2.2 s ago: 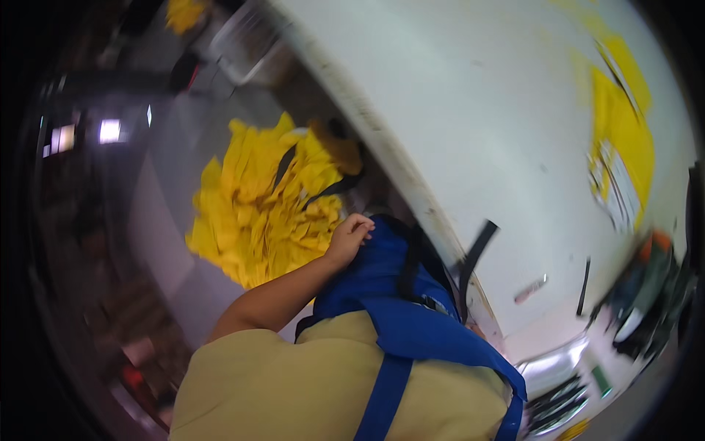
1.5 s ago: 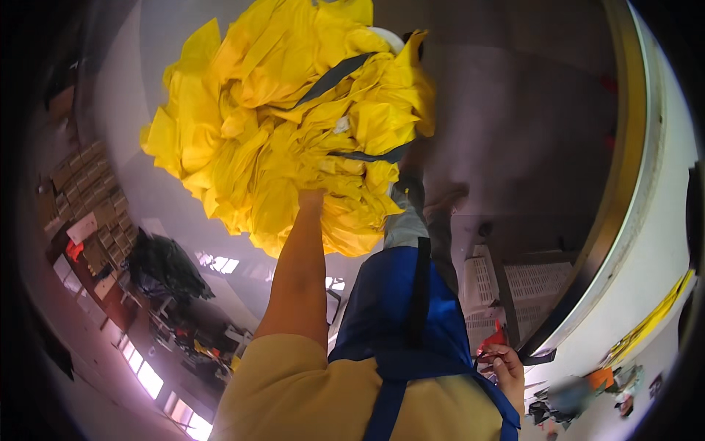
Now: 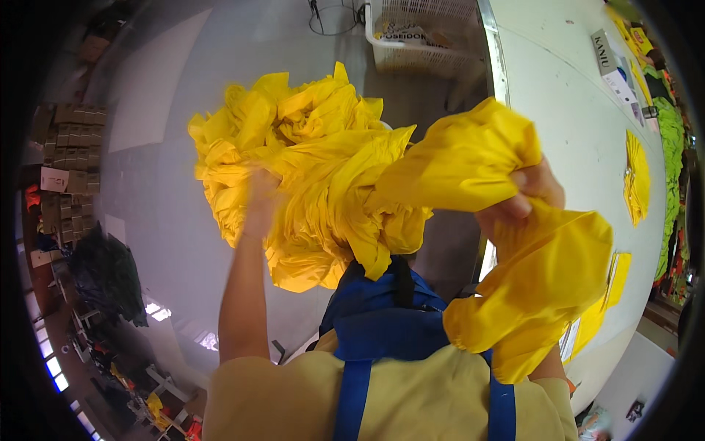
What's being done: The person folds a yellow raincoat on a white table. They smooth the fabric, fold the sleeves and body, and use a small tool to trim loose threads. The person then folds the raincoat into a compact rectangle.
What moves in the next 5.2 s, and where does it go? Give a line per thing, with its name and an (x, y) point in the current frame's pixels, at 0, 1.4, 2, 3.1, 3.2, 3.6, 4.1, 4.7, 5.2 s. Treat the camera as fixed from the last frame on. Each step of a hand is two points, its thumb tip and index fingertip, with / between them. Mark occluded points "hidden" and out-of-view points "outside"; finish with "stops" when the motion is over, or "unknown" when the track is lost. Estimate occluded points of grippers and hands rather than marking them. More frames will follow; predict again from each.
yellow raincoat: (363, 193) (663, 226) (593, 257) (626, 295) (627, 296) (623, 296) (604, 281) (607, 282) (611, 285)
yellow fabric tie strip: hidden hidden hidden (571, 349) (565, 340) (561, 354) (534, 352) (548, 326) (553, 327)
right hand: (512, 175)/(480, 134) outside (536, 324)/(539, 319) (559, 329)/(561, 325) (560, 340)/(561, 335) (558, 351)/(561, 344) (530, 359)/(529, 351) (545, 335)/(548, 332) (549, 335)/(552, 338)

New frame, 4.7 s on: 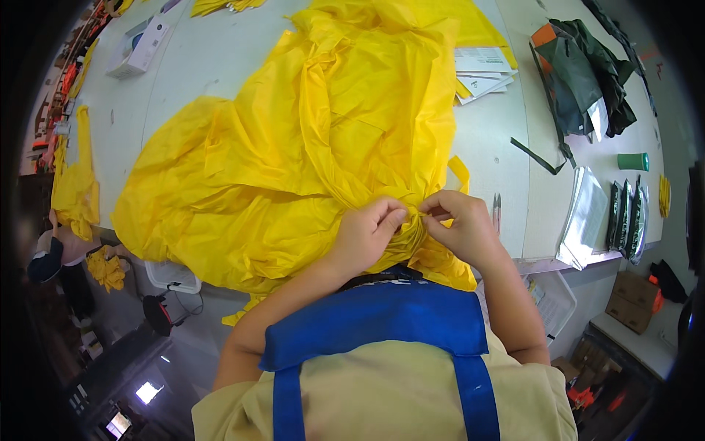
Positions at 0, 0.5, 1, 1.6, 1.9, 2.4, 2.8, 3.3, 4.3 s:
yellow fabric tie strip: (416, 213) (417, 207) (409, 208) (411, 217) (417, 213) (420, 207) (432, 214) (463, 197) hidden
left hand: (406, 223)/(404, 218) (400, 209)/(395, 205) (396, 214)/(391, 210) (389, 219)/(387, 217) (384, 213)/(394, 203) (384, 208)/(386, 196) (377, 205)/(385, 190) (360, 182)/(369, 173) (297, 158)/(314, 148)
right hand: (429, 218)/(427, 209) (430, 212)/(435, 207) (422, 214)/(422, 205) (419, 226)/(423, 215) (431, 222)/(437, 215) (444, 218)/(447, 208) (459, 222)/(458, 197) (538, 204)/(530, 193) unknown

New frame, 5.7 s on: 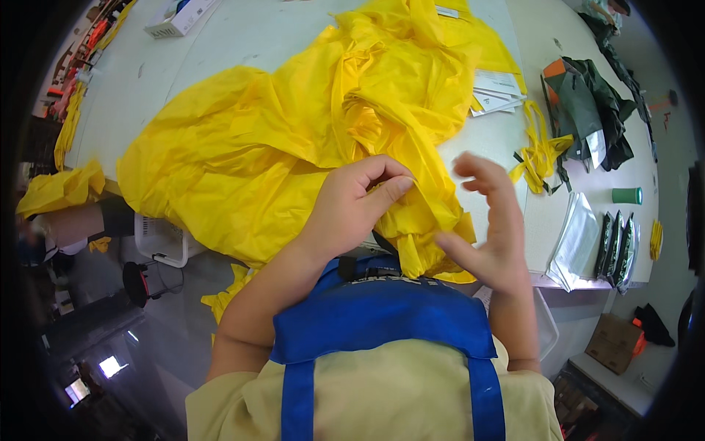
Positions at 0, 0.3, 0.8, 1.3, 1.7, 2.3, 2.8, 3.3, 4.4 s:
yellow raincoat: (314, 132) (321, 137) (336, 134) (325, 132) (323, 131) (321, 126) stops
small thread snips: hidden hidden (495, 216) (458, 211) (443, 209) (499, 203) (454, 207) (455, 207) (475, 201)
left hand: (406, 186)/(409, 184) (402, 209)/(414, 187) (412, 221)/(414, 196) (410, 203)/(418, 195) (412, 200)/(423, 193) (414, 193)/(424, 185) (422, 194)/(424, 184) (421, 189)/(419, 182) (435, 212)/(440, 201)
right hand: (460, 214)/(476, 163) (472, 193)/(461, 185) (491, 222)/(499, 217) (460, 227)/(469, 197) (452, 226)/(461, 200) (493, 228)/(510, 195) (468, 223)/(477, 197) (463, 221)/(474, 196) (468, 214)/(481, 190)

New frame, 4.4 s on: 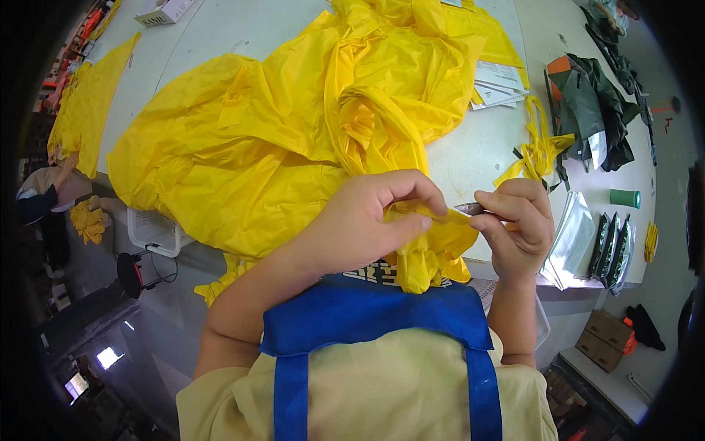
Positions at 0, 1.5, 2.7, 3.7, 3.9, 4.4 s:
yellow raincoat: (308, 123) (310, 134) (286, 133) (262, 141) stops
small thread snips: (471, 208) (538, 177) (590, 137) (399, 137) (324, 121) (334, 108)
left hand: (428, 220)/(434, 208) (434, 254)/(436, 193) (284, 215)/(264, 191) (299, 170)/(298, 157) (312, 200)/(314, 189) (268, 197)/(273, 192)
right hand: (463, 222)/(478, 197) (491, 192)/(501, 179) (597, 122)/(590, 112) (414, 145)/(416, 143) (311, 134)/(313, 137) (309, 131)/(319, 110)

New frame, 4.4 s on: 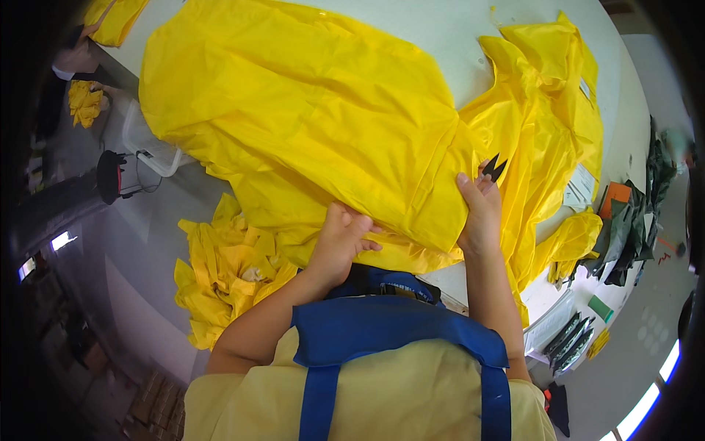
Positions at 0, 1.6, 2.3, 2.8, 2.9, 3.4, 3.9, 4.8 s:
yellow raincoat: (380, 149) (398, 133) (456, 78) (406, 70) (412, 68) (479, 51) (428, 133) (436, 170)
small thread snips: (492, 171) (552, 293) (587, 178) (517, 251) (577, 260) hidden hidden (546, 221)
left hand: (362, 216)/(364, 207) (239, 215)/(243, 210) outside (269, 133)/(243, 103) (255, 116)/(246, 94) unknown
right hand: (457, 179)/(467, 152) (556, 281)/(559, 253) (593, 162)/(585, 158) (511, 247)/(522, 232) (573, 250)/(577, 241) unknown

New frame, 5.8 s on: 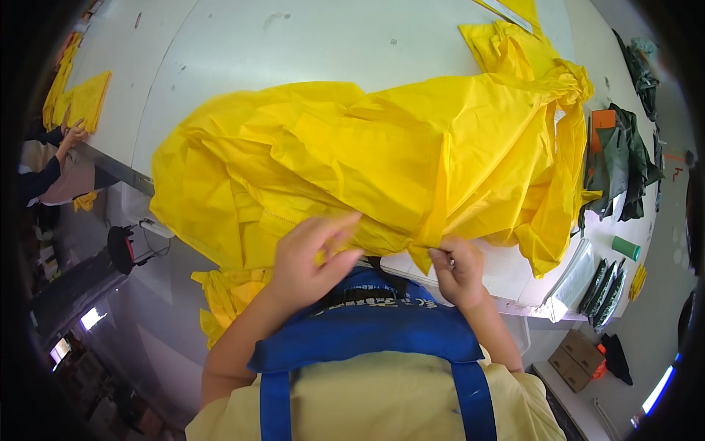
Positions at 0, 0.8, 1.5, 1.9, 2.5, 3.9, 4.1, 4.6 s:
yellow raincoat: (369, 165) (374, 155) (373, 155) (370, 155) (368, 159) (347, 148) (366, 222) (403, 144)
small thread snips: (452, 262) (472, 159) (481, 159) (461, 168) (456, 165) (597, 219) (682, 240) (613, 162)
left hand: (351, 252)/(352, 217) (417, 201)/(427, 199) (420, 208)/(422, 207) (417, 207)/(426, 208) (418, 212)/(422, 214) (222, 228)/(223, 203) unknown
right hand: (430, 251)/(433, 249) (471, 179)/(481, 157) (475, 174)/(480, 160) (459, 185)/(472, 167) (453, 182)/(464, 165) (604, 204)/(595, 184) unknown

